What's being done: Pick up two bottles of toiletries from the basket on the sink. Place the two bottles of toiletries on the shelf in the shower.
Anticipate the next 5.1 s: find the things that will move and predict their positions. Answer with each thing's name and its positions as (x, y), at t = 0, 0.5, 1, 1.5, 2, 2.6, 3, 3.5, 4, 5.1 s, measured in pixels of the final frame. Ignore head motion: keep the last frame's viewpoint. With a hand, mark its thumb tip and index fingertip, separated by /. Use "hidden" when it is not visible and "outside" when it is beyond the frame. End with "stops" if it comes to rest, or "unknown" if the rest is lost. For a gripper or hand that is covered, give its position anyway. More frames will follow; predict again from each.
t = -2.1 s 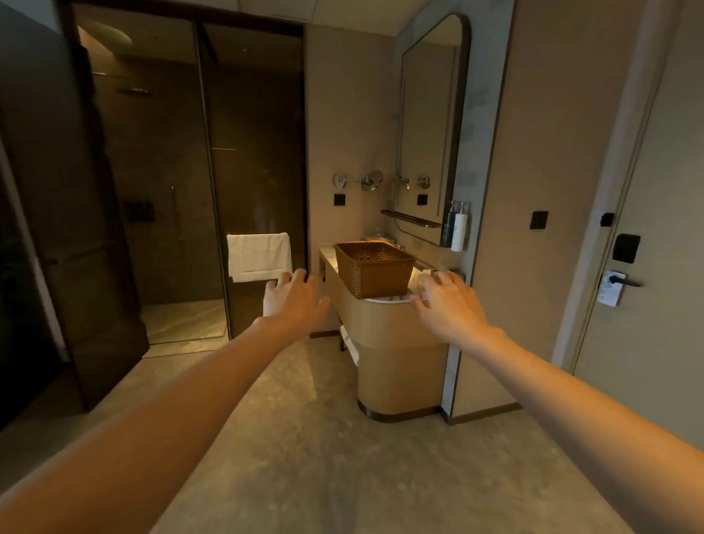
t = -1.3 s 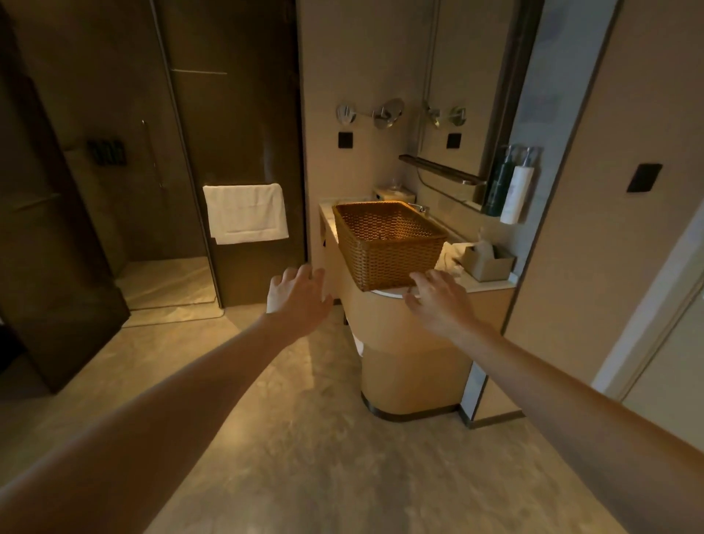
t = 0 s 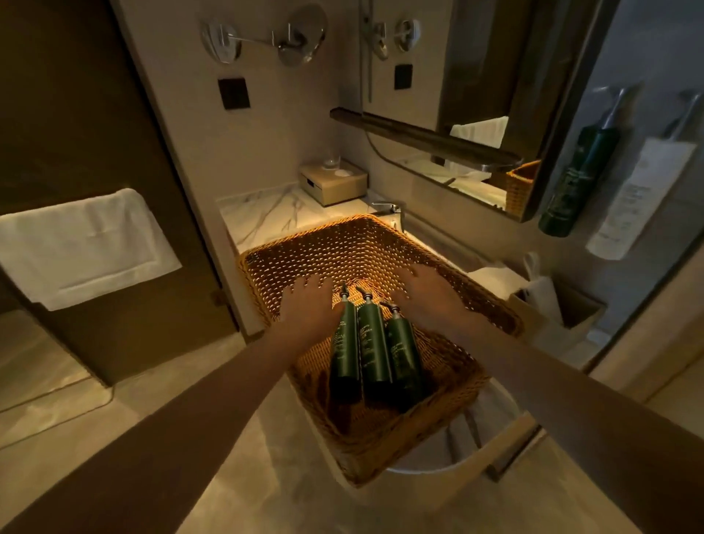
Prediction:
dark green shampoo pump bottle: (345, 347) (345, 347) (342, 316) (321, 278) (310, 242) (30, 302) outside outside outside outside
dark green body cleanser pump bottle: (403, 356) (403, 356) (407, 361) (405, 359) (384, 287) (129, 268) outside outside outside outside
left hand: (344, 298)/(329, 277) (360, 339)/(346, 337) (360, 320)/(347, 292) (339, 285)/(318, 238) (333, 249)/(298, 193) (83, 302)/outside outside outside outside outside
right hand: (392, 289)/(397, 268) (403, 311)/(410, 287) (403, 326)/(409, 323) (389, 343)/(401, 334) (372, 290)/(382, 251) (148, 264)/(155, 196) outside outside outside outside

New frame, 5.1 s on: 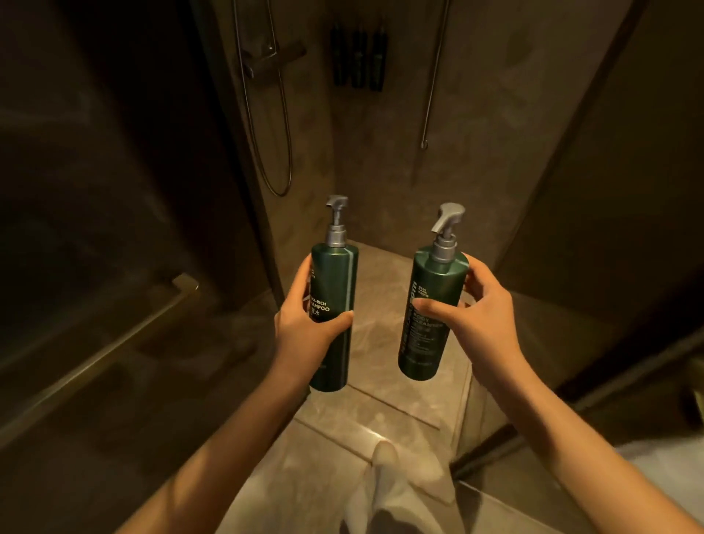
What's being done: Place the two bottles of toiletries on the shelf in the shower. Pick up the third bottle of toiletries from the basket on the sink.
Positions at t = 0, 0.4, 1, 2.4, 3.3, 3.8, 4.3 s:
dark green shampoo pump bottle: (331, 309) (352, 163) (313, 54) outside outside outside outside
dark green body cleanser pump bottle: (430, 307) (407, 139) (348, 42) outside outside outside outside
left hand: (353, 317)/(316, 253) (364, 175)/(331, 133) (323, 68)/(293, 32) outside (143, 8)/outside (144, 7)/outside (258, 104)/(239, 99)
right hand: (414, 303)/(442, 253) (397, 144)/(414, 110) (340, 49)/(346, 21) outside (157, 6)/outside (155, 0)/outside (256, 73)/(239, 66)

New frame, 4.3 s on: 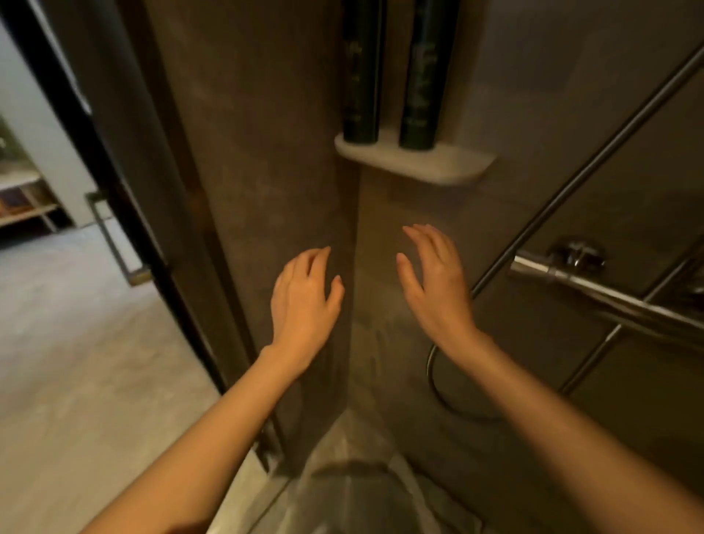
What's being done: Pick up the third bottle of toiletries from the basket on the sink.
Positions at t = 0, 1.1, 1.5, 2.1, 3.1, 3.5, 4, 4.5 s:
left hand: (337, 278)/(326, 250) outside outside outside outside outside unknown
right hand: (402, 257)/(407, 231) outside outside outside outside outside outside unknown

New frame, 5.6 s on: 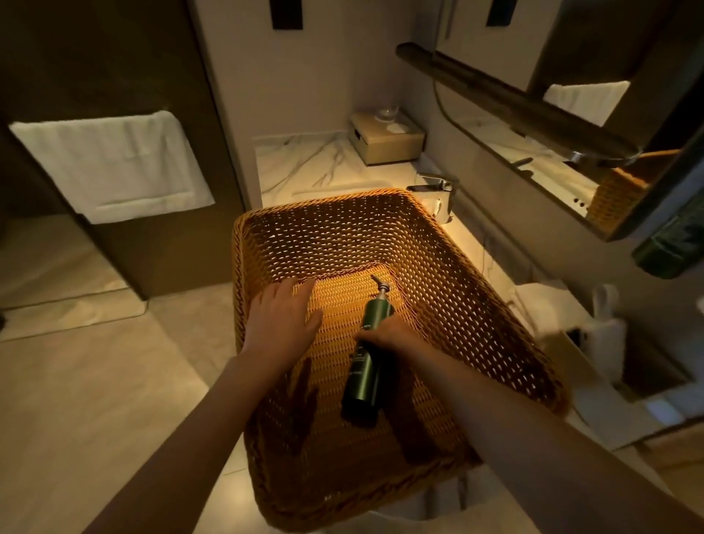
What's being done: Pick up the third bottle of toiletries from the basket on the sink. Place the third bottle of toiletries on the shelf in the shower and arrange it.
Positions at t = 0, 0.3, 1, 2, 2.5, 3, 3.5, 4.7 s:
dark green body cleanser pump bottle: (368, 356) (375, 355) (298, 232) hidden outside outside outside outside
left hand: (322, 305)/(313, 271) (320, 298)/(308, 267) (261, 293)/(287, 288) outside outside outside outside outside
right hand: (353, 338)/(383, 324) (352, 337)/(372, 318) (258, 237)/(291, 134) unknown

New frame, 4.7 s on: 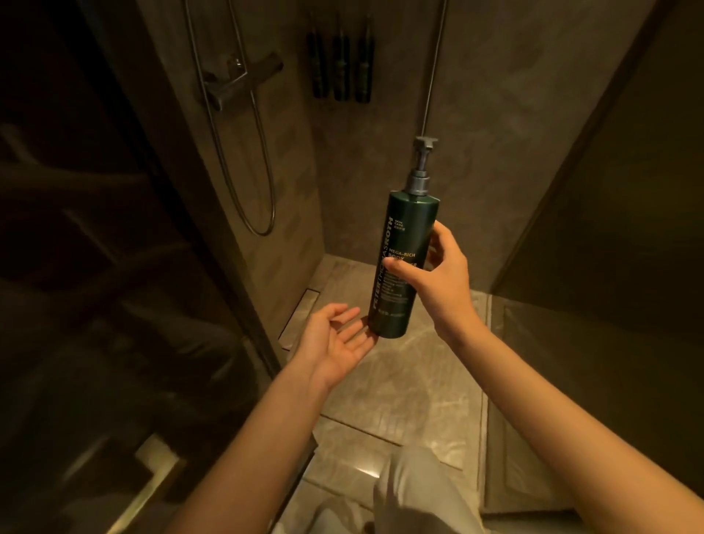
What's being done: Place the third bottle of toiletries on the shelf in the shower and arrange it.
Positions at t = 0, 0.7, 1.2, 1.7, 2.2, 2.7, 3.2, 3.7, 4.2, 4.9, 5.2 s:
dark green body cleanser pump bottle: (401, 257) (358, 93) outside outside outside outside stops
left hand: (352, 308)/(365, 309) (333, 141)/(342, 141) (215, 41)/(216, 41) (149, 1)/(125, 0) (133, 17)/outside (123, 4)/outside outside (12, 1)/outside (4, 6)/outside outside outside
right hand: (385, 261)/(415, 218) (352, 88)/(360, 64) outside outside outside outside outside outside outside outside outside

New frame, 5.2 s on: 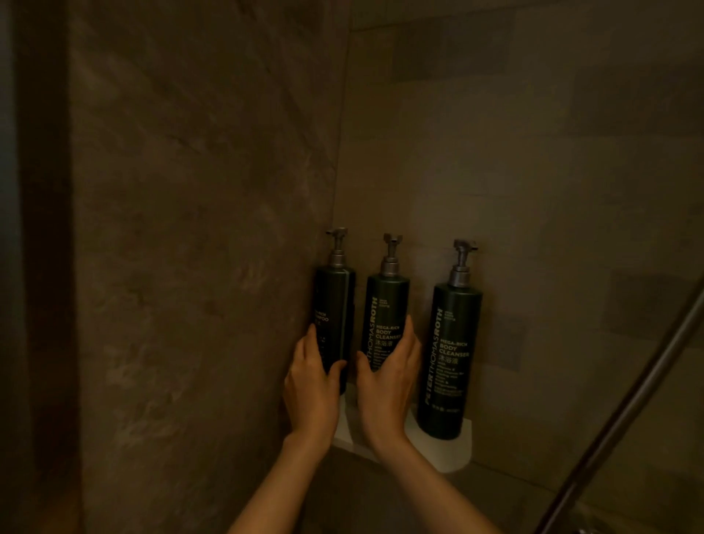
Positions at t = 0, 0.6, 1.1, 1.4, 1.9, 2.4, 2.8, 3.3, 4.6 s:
left hand: (341, 358)/(313, 321) (341, 358)/(314, 321) (341, 359)/(313, 321) (341, 361)/(320, 317) (395, 356)/(364, 307) (394, 362)/(360, 312) (395, 365)/(360, 316) stops
right hand: (360, 352)/(409, 315) (355, 352)/(408, 317) (359, 353)/(406, 321) (354, 358)/(402, 318) (430, 361)/(481, 321) (420, 358)/(464, 329) (420, 366)/(456, 334) stops

